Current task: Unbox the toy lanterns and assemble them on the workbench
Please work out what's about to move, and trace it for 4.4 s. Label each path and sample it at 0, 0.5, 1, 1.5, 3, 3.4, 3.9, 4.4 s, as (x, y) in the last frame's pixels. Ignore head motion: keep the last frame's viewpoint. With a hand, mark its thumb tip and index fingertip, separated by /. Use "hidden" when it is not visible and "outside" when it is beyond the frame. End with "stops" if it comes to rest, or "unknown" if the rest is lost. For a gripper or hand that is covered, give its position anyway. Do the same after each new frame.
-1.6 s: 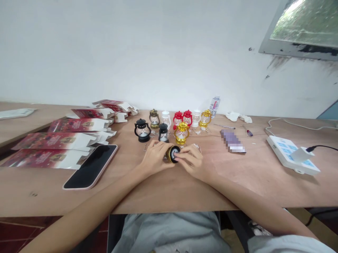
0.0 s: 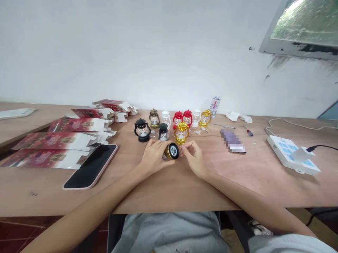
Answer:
bronze toy lantern: (167, 150) (167, 150) (166, 149) (165, 149) (198, 135) stops
left hand: (173, 156)/(172, 146) (173, 151)/(181, 150) (173, 151)/(179, 147) (171, 150)/(179, 147) (176, 160)/(184, 158) (188, 155)/(188, 153) (191, 152)/(191, 152) (190, 153)/(189, 151)
right hand: (181, 147)/(184, 149) (176, 159)/(172, 164) (179, 158)/(178, 159) (194, 141)/(192, 143) (197, 128)/(200, 122) (199, 130)/(202, 122) (194, 161)/(194, 159) (196, 151)/(196, 154)

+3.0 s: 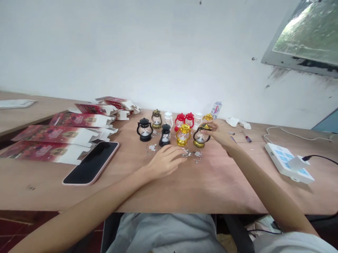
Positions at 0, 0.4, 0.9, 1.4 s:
left hand: (178, 161)/(186, 159) (189, 157)/(189, 155) (192, 154)/(191, 154) (191, 155)/(190, 153)
right hand: (200, 131)/(203, 125) (201, 133)/(204, 126) (194, 163)/(194, 161) (197, 153)/(197, 157)

